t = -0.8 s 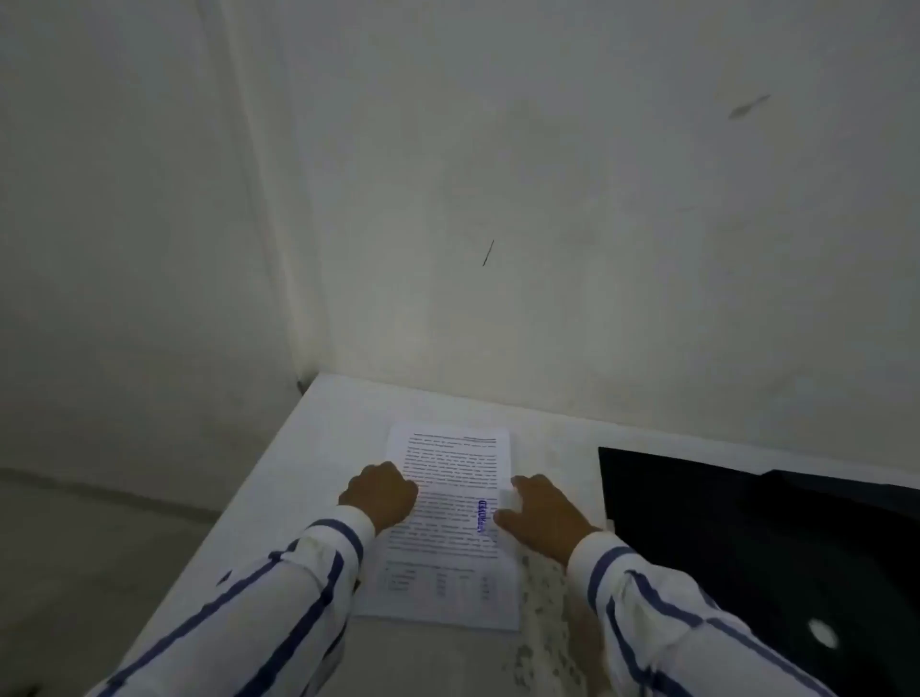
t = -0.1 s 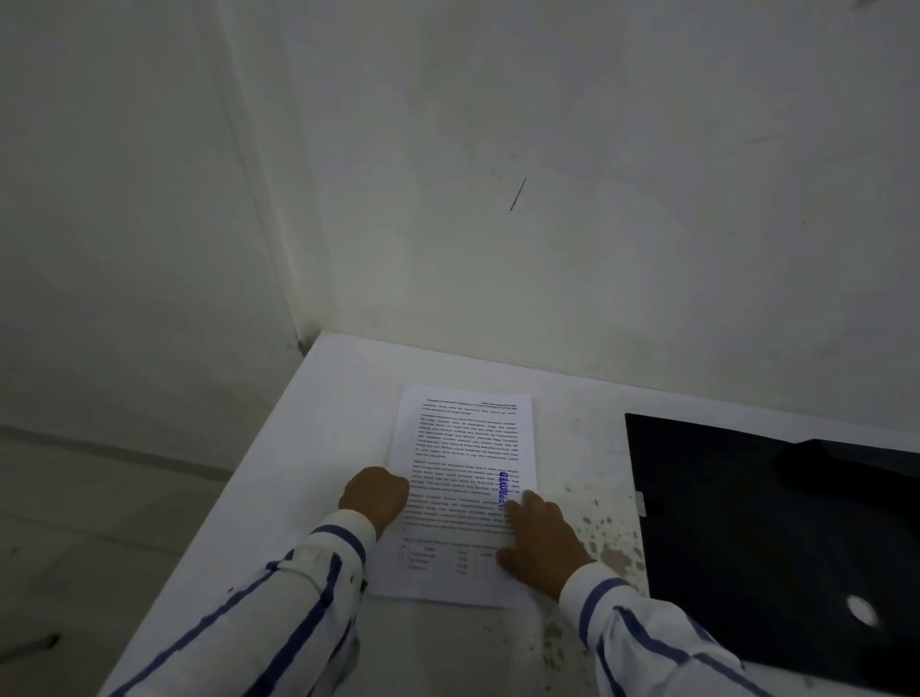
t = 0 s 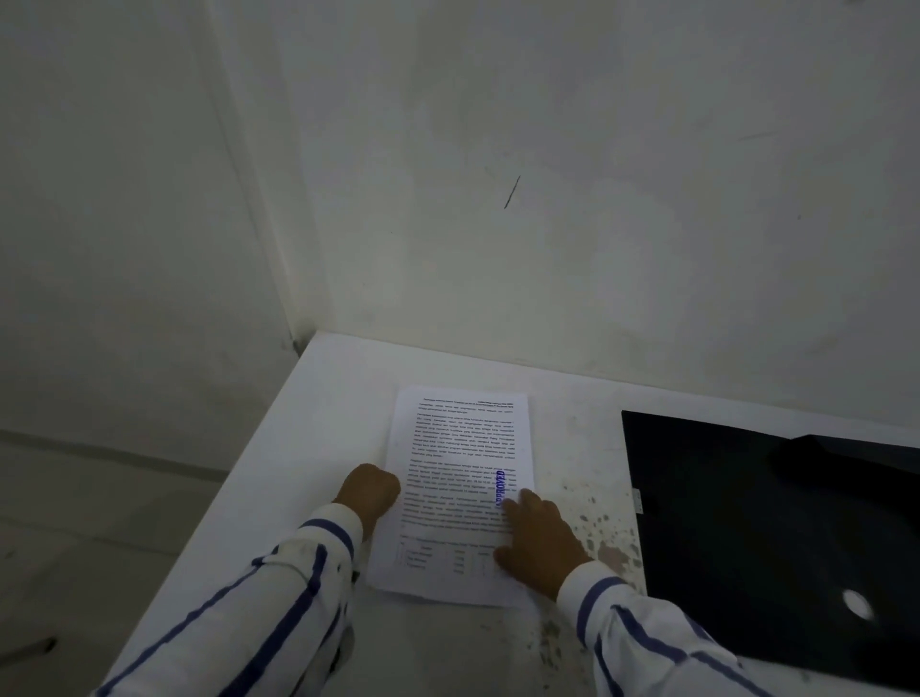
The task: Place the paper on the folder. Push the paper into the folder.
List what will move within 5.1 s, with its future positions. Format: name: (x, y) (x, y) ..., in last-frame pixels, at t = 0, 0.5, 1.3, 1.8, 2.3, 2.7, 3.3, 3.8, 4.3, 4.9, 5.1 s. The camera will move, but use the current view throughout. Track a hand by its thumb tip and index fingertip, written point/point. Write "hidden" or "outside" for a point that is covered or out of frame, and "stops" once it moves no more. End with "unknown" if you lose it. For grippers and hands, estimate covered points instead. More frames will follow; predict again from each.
stack of printed paper with blue stamp: (457, 489) (463, 468) (625, 469) (783, 525) (767, 540) (757, 538) (770, 539) (767, 534) (820, 551) (906, 562) outside
left hand: (384, 492)/(391, 487) (394, 489)/(402, 479) (552, 470)/(579, 465) (703, 520)/(737, 523) (692, 540)/(710, 540) (684, 549)/(688, 515) (700, 548)/(697, 512) (698, 544)/(696, 509) (755, 558)/(743, 520) (840, 578)/(825, 538) (859, 582)/(841, 541)
right hand: (494, 541)/(503, 498) (513, 502)/(524, 490) (698, 518)/(701, 486) (868, 570)/(865, 545) (868, 578)/(855, 554) outside outside outside outside outside outside

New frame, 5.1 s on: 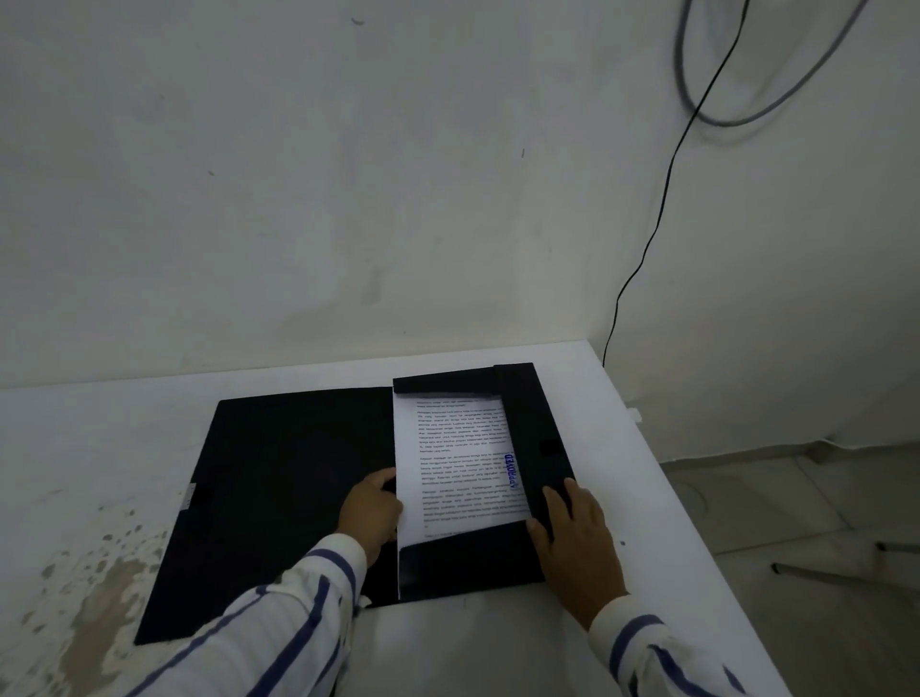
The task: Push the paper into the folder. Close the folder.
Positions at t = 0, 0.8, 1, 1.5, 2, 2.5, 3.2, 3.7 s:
black document folder: (378, 460) (378, 460) (378, 460) (378, 460) (378, 460) (451, 472) (482, 448) (481, 463)
left hand: (389, 510)/(402, 473) (418, 491)/(424, 465) (417, 491)/(424, 464) (389, 497)/(377, 473) (197, 540)/(190, 539) (173, 505)/(176, 516) (429, 466)/(421, 406) (465, 511)/(425, 457)
right hand: (530, 517)/(547, 486) (530, 518)/(547, 488) (530, 518)/(547, 487) (507, 515)/(521, 483) (319, 562)/(329, 512) (302, 569)/(323, 518) (451, 412)/(454, 361) (551, 493)/(562, 466)

